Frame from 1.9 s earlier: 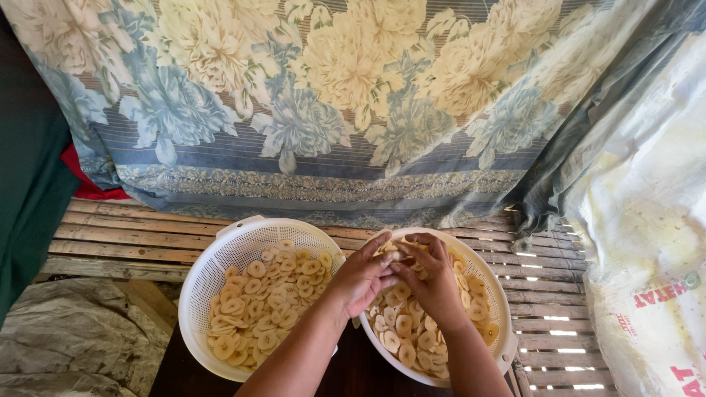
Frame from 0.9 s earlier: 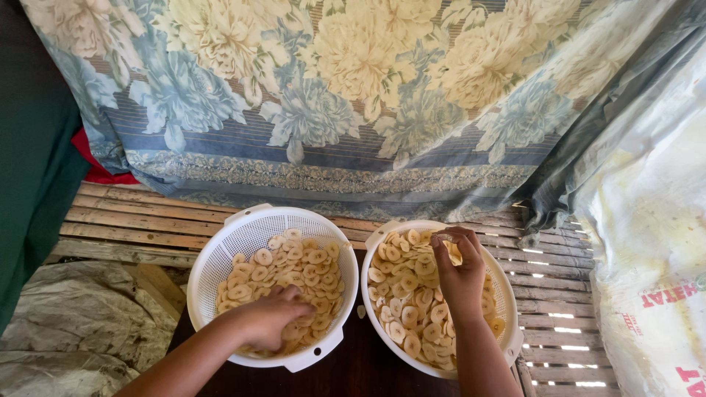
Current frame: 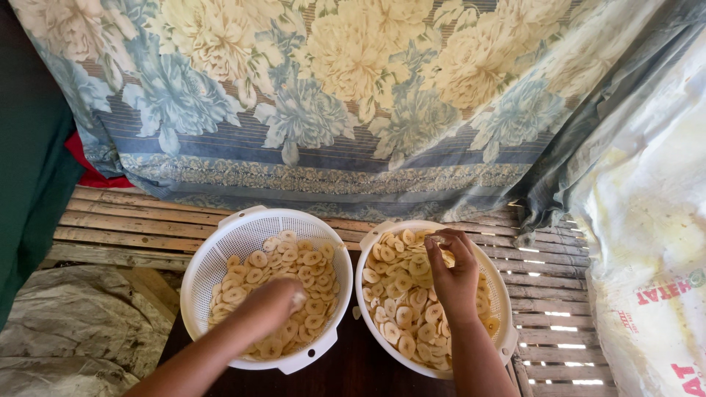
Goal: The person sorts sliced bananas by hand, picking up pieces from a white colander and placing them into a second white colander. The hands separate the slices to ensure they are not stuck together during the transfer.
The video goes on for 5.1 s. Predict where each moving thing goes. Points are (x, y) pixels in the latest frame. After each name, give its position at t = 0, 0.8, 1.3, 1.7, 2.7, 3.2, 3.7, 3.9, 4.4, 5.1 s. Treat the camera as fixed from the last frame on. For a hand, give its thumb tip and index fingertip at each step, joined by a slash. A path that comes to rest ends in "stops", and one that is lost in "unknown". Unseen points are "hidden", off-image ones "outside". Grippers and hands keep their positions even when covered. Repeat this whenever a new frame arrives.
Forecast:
clump of banana slices: (296, 300) (381, 235) (394, 250) (394, 250) (392, 256) (389, 250) (388, 242) stops
left hand: (298, 304)/(301, 304) (376, 233)/(381, 228) (395, 247)/(395, 239) (390, 247)/(392, 237) (396, 251)/(399, 245) (375, 240)/(391, 235) (379, 247)/(393, 233) (379, 246)/(393, 233) (379, 242)/(395, 231) (386, 250)/(393, 224)
right hand: (429, 241)/(431, 239) (392, 262)/(386, 250) (411, 250)/(410, 244) (433, 240)/(427, 241) (436, 241)/(432, 231) (423, 243)/(421, 236) (393, 268)/(391, 250) (399, 261)/(396, 247) (427, 242)/(427, 231) (436, 237)/(435, 238)

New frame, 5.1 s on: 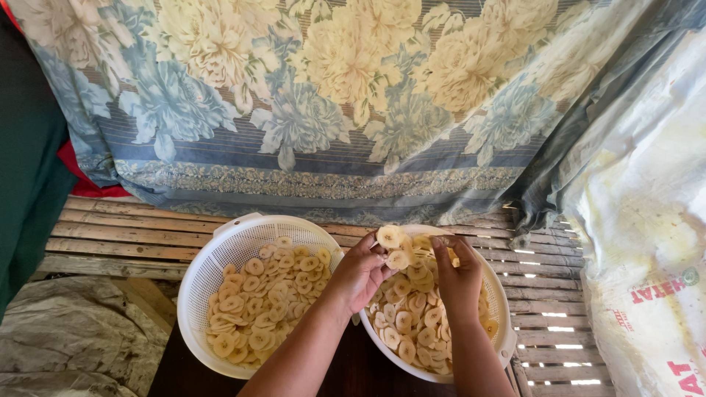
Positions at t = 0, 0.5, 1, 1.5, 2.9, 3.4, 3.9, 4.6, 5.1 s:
clump of banana slices: (393, 246) (389, 237) (387, 242) (385, 237) (403, 270) (403, 264) (405, 267) (405, 263) (406, 270)
left hand: (386, 255)/(393, 229) (382, 251)/(385, 224) (389, 252)/(384, 228) (386, 250)/(382, 226) (393, 254)/(405, 256) (391, 254)/(403, 255) (399, 259)/(405, 260) (396, 252)/(401, 253) (400, 257)/(407, 259)
right hand: (435, 242)/(434, 243) (395, 269)/(399, 249) (411, 258)/(409, 247) (406, 266)/(401, 251) (406, 266)/(403, 251) (438, 244)/(438, 233) (418, 257)/(416, 243) (415, 256)/(414, 241) (415, 257)/(412, 247)

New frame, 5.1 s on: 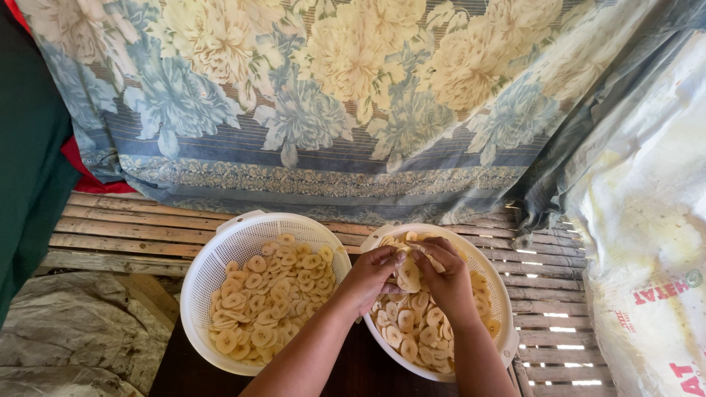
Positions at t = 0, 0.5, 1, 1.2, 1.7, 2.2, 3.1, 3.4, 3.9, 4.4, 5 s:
clump of banana slices: (407, 268) (396, 251) (396, 251) (393, 249) (397, 246) (398, 251) (402, 250) (406, 252) (412, 256) (432, 260) hidden
left hand: (401, 256)/(408, 257) (391, 258)/(395, 237) (383, 247)/(389, 237) (383, 247)/(392, 237) (386, 251)/(393, 236) (391, 250)/(394, 243) (402, 252)/(398, 249) (408, 254)/(406, 248) (406, 256)/(404, 250) (430, 267)/(434, 258) (247, 327)/(239, 305)
right hand: (416, 256)/(413, 245) (404, 267)/(402, 249) (420, 255)/(418, 242) (408, 267)/(401, 250) (407, 268)/(404, 249) (436, 245)/(434, 237) (458, 239)/(455, 239) (426, 252)/(422, 241) (445, 288)/(443, 283) (447, 267)/(442, 255) (451, 267)/(454, 263)

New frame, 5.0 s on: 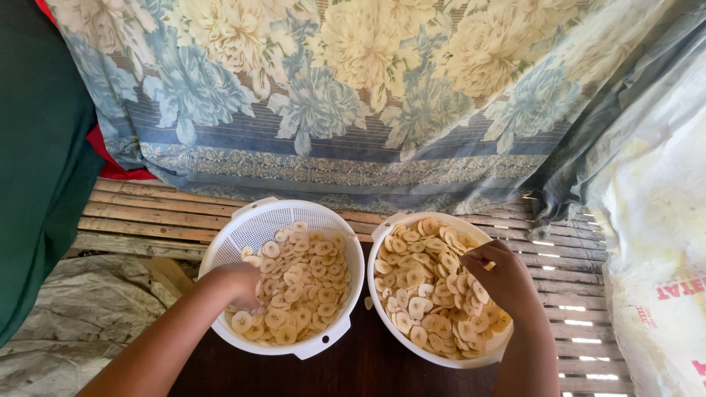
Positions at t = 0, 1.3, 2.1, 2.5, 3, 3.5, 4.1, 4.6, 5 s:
clump of banana slices: (254, 289) (376, 232) (395, 241) (390, 237) (380, 243) (387, 255) (394, 268) stops
left hand: (259, 314)/(251, 293) (366, 215)/(380, 217) (382, 226)/(401, 227) (371, 226)/(397, 228) (377, 249)/(382, 242) (372, 249)/(382, 244) (385, 260)/(393, 254) (385, 262)/(396, 254) (390, 267)/(395, 252)
right hand: (462, 259)/(465, 255) (406, 236)/(406, 218) (434, 237)/(433, 236) (396, 270)/(388, 255) (391, 267)/(390, 248) (430, 240)/(431, 232) (398, 271)/(394, 245) (422, 243)/(421, 231) (408, 250)/(407, 243)

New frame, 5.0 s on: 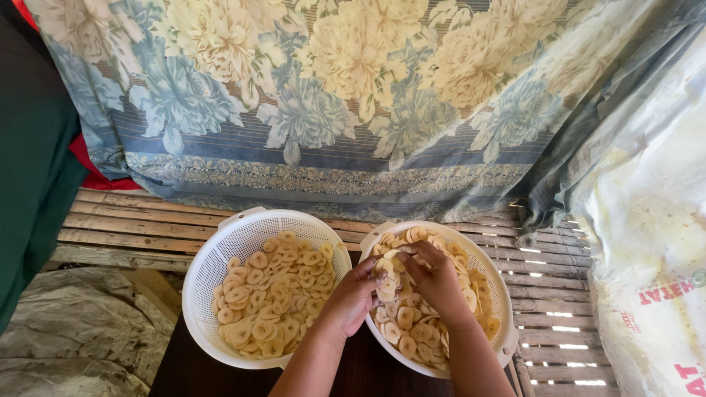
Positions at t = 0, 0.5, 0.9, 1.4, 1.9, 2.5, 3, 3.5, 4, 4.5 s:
clump of banana slices: (386, 275) (381, 271) (387, 274) (384, 274) (381, 272) (378, 257) (376, 253) (376, 253) (383, 250) (387, 252)
left hand: (382, 274)/(388, 258) (377, 272)/(386, 254) (382, 268)/(392, 260) (383, 262)/(393, 264) (379, 261)/(390, 258) (381, 273)/(381, 242) (372, 255)/(377, 241) (371, 254)/(375, 240) (377, 254)/(384, 240) (382, 257)/(386, 240)
right hand: (400, 257)/(400, 250) (433, 242)/(433, 246) (395, 269)/(392, 248) (426, 244)/(418, 246) (419, 246)/(412, 244) (390, 273)/(387, 253) (399, 263)/(400, 245) (393, 272)/(400, 261) (392, 271)/(394, 246) (409, 258)/(404, 244)

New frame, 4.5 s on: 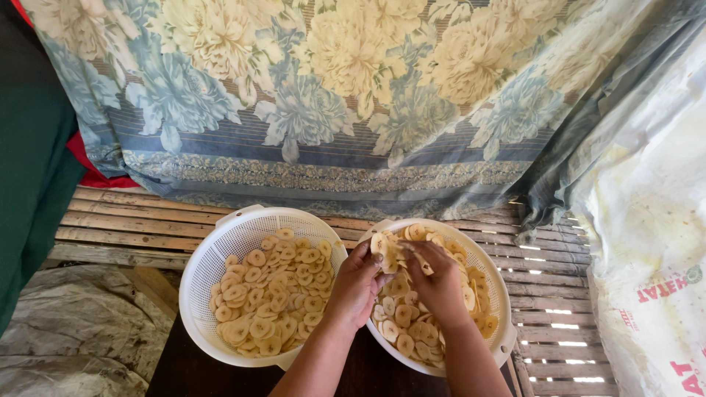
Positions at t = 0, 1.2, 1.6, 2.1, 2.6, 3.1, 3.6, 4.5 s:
clump of banana slices: (386, 250) (396, 270) (384, 262) (400, 266) (394, 264) (389, 257) (396, 268) (381, 253)
left hand: (380, 256)/(385, 239) (393, 265)/(402, 271) (382, 264)/(388, 244) (389, 264)/(397, 261) (385, 256)/(393, 258) (381, 251)/(389, 254) (390, 264)/(399, 252) (374, 249)/(379, 242)
right hand: (407, 256)/(403, 242) (407, 255)/(401, 246) (424, 244)/(423, 238) (409, 251)/(408, 246) (425, 245)/(420, 241) (442, 234)/(435, 234) (425, 243)/(419, 234) (403, 257)/(402, 245)

